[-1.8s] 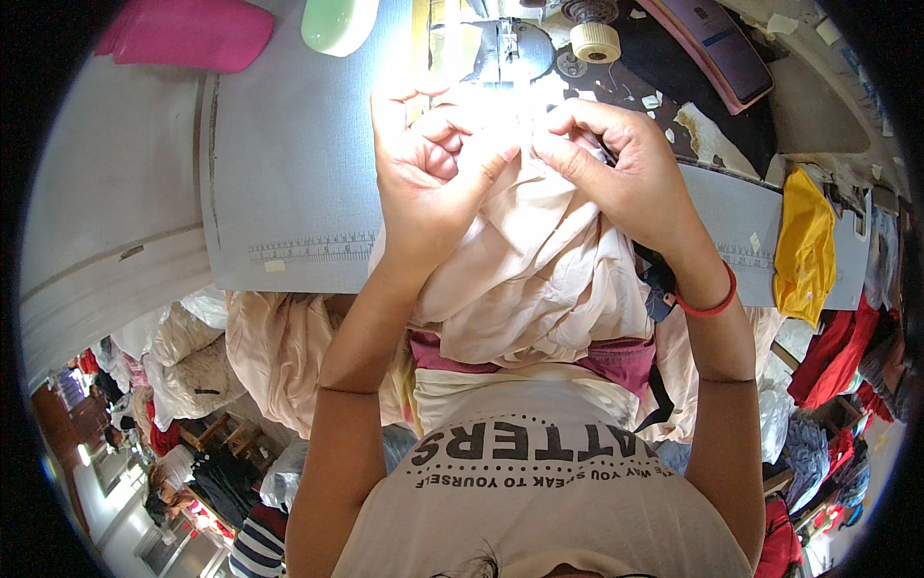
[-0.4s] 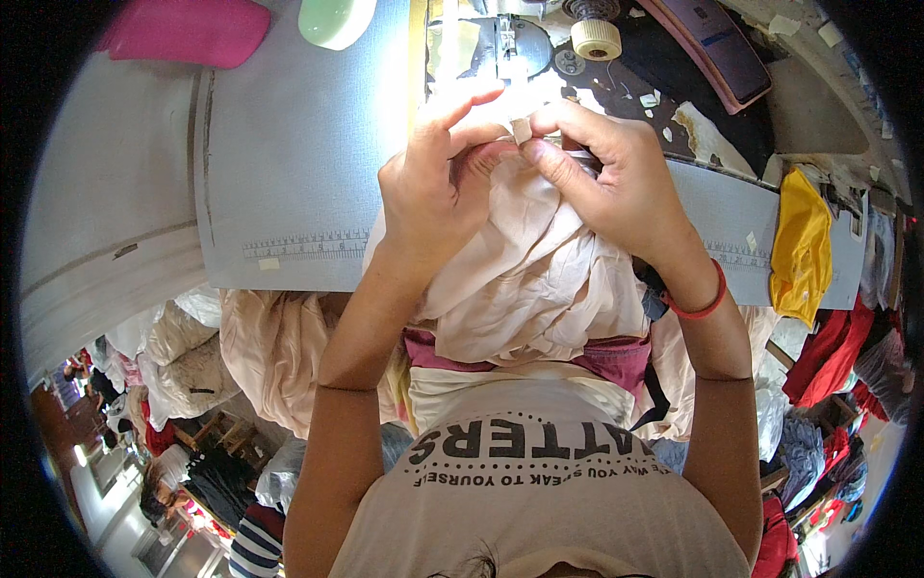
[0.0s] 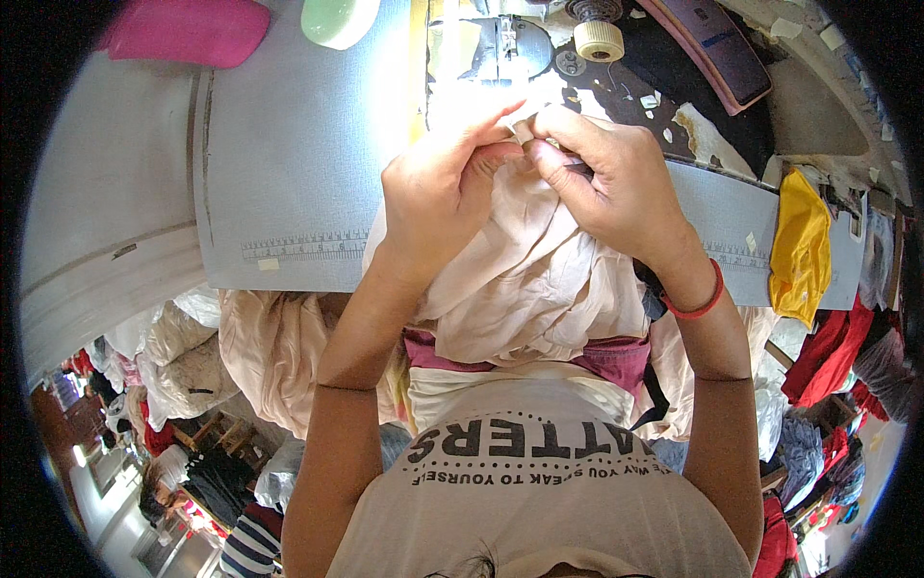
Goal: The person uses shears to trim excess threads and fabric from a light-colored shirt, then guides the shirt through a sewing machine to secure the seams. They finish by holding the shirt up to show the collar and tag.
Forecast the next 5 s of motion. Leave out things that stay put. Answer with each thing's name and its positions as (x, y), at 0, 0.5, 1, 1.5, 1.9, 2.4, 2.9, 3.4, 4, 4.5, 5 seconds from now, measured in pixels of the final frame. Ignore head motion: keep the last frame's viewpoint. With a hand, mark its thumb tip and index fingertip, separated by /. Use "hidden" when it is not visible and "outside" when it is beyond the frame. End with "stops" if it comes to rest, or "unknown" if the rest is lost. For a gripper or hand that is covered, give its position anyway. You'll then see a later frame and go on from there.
light peach shirt: (527, 267) (521, 252) (521, 257) (523, 252) (530, 253) (529, 261) (530, 263) (534, 248) (530, 236) (540, 230) (556, 203)
metal shears with black strap: (577, 166) (590, 158) (601, 151) (610, 146) (617, 138) (617, 138) (617, 138) (617, 138) hidden hidden hidden
left hand: (507, 141)/(505, 101) (436, 114)/(443, 121) (401, 120)/(416, 120) (403, 119)/(416, 112) (419, 113)/(438, 114) (447, 121)/(442, 125) (442, 122)/(448, 129) (434, 134)/(441, 123) (510, 91)/(514, 74) (471, 59)/(464, 45) (515, 101)/(495, 122)
right hand: (538, 151)/(530, 134) (586, 155)/(597, 135) (684, 153)/(709, 123) (620, 155)/(638, 109) (566, 137)/(578, 119) (530, 153)/(539, 130) (553, 157)/(564, 136) (633, 187)/(627, 188) (624, 104)/(624, 109) (613, 83)/(622, 86) (577, 26)/(589, 7)

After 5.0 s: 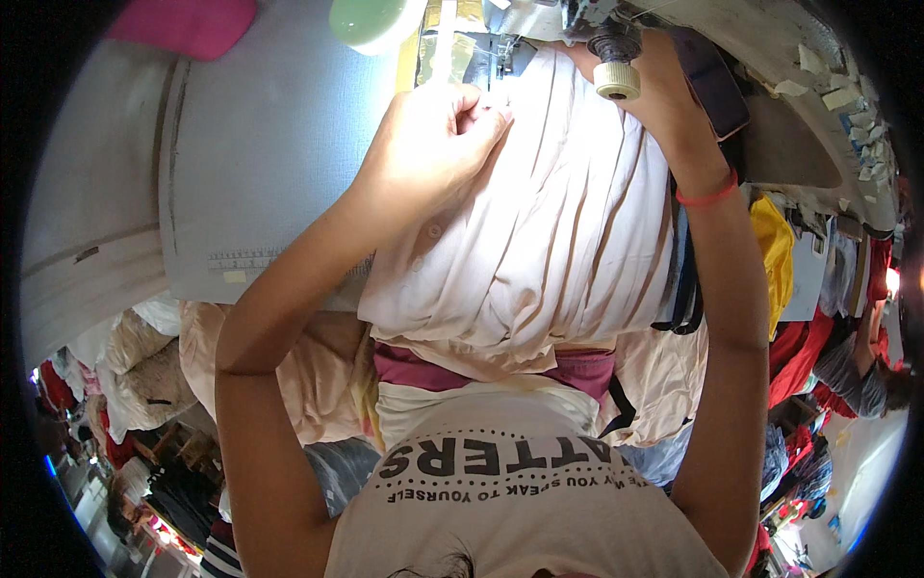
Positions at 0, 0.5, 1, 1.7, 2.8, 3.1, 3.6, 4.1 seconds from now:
light peach shirt: (534, 224) (586, 256) (593, 194) (626, 209) (604, 263) (593, 242) (597, 226) (578, 238)
left hand: (506, 121)/(482, 141) (585, 142)/(595, 170) (627, 191)/(619, 184) (577, 259)/(575, 186) (547, 182)/(567, 155) (499, 131)/(497, 113) (503, 131)/(518, 108) (496, 157)/(515, 131)
right hand: (570, 49)/(583, 30) (575, 44)/(583, 23) (595, 54)/(599, 32) (568, 38)/(566, 15) (571, 112)/(554, 79) (562, 141)/(570, 92) (659, 182)/(648, 169) (585, 183)/(601, 125)

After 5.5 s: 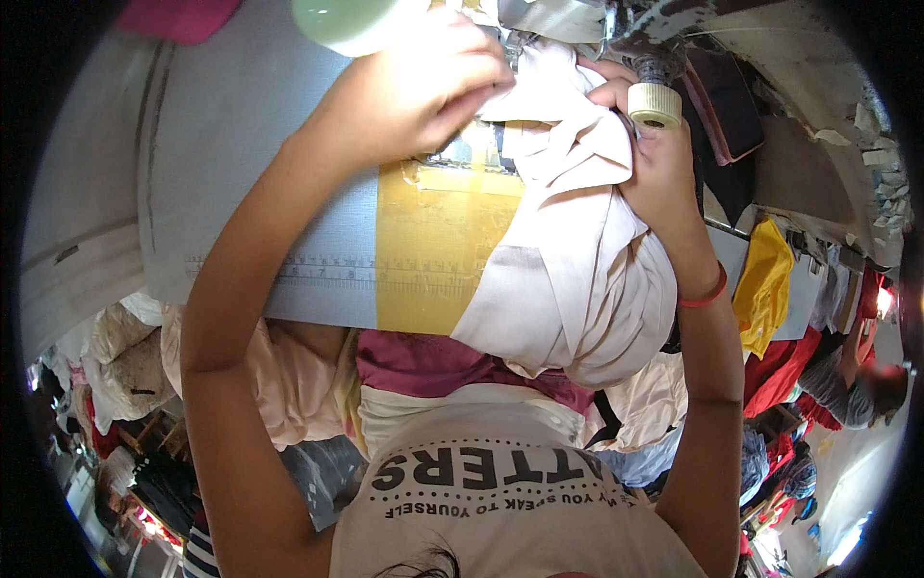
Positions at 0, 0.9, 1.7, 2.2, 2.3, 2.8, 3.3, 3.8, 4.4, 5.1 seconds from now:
light peach shirt: (577, 246) (589, 245) (571, 259) (568, 265) (567, 264) (566, 266) (587, 221) stops
left hand: (470, 82)/(491, 63) (522, 148)/(529, 107) (470, 115)/(494, 93) (477, 116)/(492, 89) (481, 116)/(492, 88) (486, 117)/(497, 90) (463, 87)/(475, 57) (473, 104)/(475, 82) (471, 105)/(480, 76) (459, 111)/(485, 66)
right hand: (580, 121)/(585, 84) (596, 92)/(584, 76) (545, 146)/(537, 102) (538, 134)/(528, 105) (538, 133)/(526, 105) (542, 138)/(533, 111) unknown

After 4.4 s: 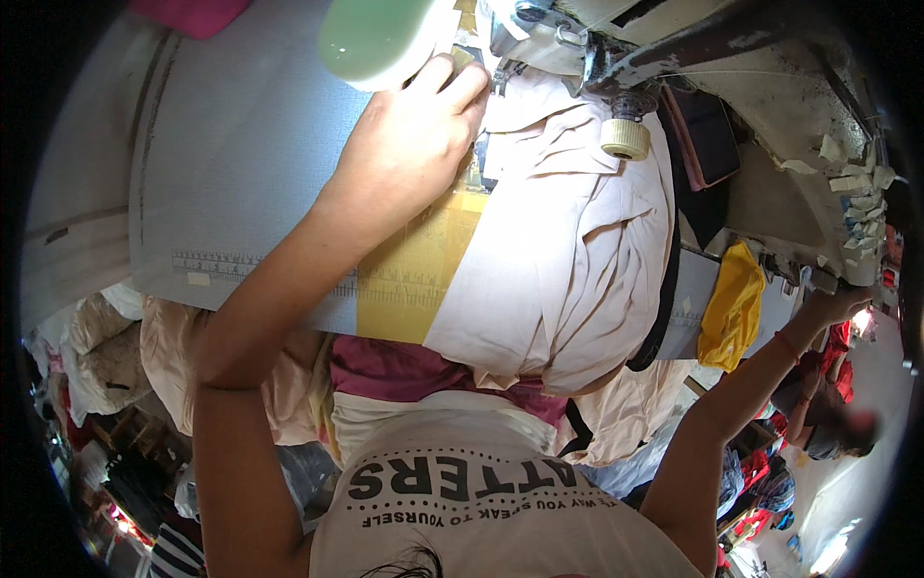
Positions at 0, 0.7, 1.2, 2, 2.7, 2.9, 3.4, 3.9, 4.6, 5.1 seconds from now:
light peach shirt: (560, 246) (563, 241) (561, 241) (560, 241) (562, 242) (561, 242) (563, 244) (527, 285) (531, 283) (534, 278)
left hand: (460, 123)/(470, 96) (447, 128)/(476, 87) (460, 148)/(495, 110) (460, 147)/(492, 112) (464, 150)/(492, 112) (463, 149)/(490, 111) (470, 145)/(492, 112) (474, 135)/(470, 107) (482, 130)/(469, 106) (479, 103)/(481, 90)
right hand: (863, 278)/(862, 276) (866, 290)/(860, 275) (874, 291)/(866, 275) (869, 293)/(862, 275) (869, 299)/(861, 276) (870, 298)/(861, 276) (820, 288)/(824, 279) (537, 168)/(537, 142) (514, 117)/(522, 104) (519, 101)/(525, 98)

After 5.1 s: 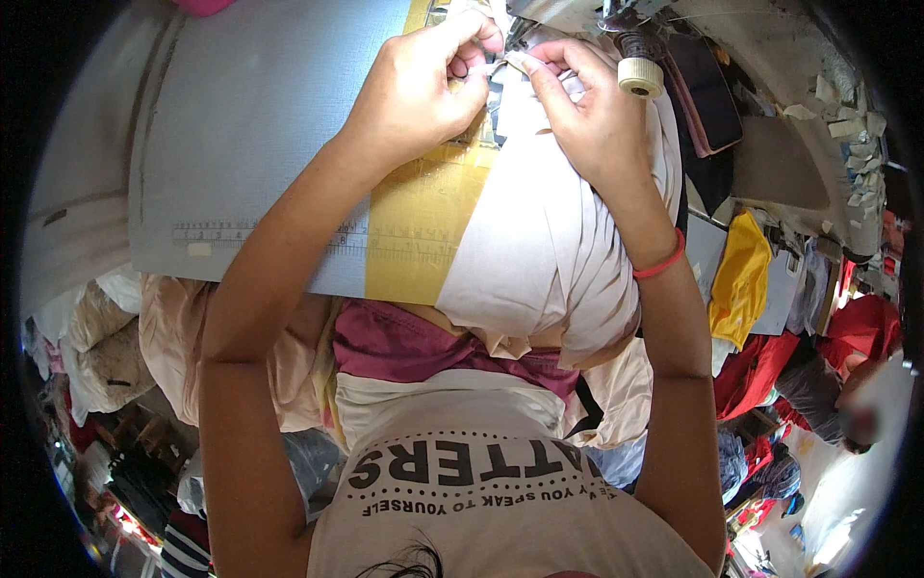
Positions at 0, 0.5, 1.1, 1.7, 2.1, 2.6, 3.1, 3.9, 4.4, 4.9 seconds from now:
right hand: (527, 64)/(532, 63) (531, 60)/(530, 61) (528, 61)/(529, 60) (514, 74)/(517, 61) (519, 63)/(525, 51) (520, 60)/(521, 54) (519, 64)/(519, 58) (508, 86)/(506, 70) (512, 77)/(509, 66) (506, 81)/(502, 63)

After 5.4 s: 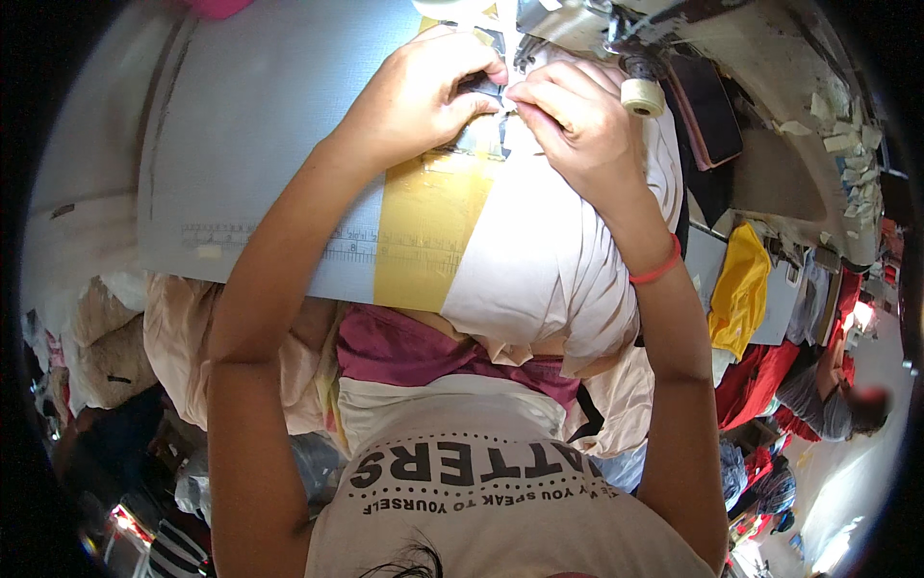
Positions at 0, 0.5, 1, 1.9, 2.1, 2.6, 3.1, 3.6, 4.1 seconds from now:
left hand: (495, 104)/(501, 73) (506, 83)/(512, 69) (514, 71)/(518, 57) (513, 80)/(504, 73) (511, 85)/(501, 70) (509, 80)/(494, 66) (507, 69)/(495, 68) (502, 71)/(491, 69) (502, 78)/(497, 63)
right hand: (528, 103)/(524, 93) (534, 77)/(533, 67) (544, 66)/(541, 57) (524, 78)/(521, 71) (527, 92)/(532, 74) (528, 119)/(530, 86) (534, 87)/(530, 60) (528, 87)/(524, 50) (528, 86)/(520, 51)

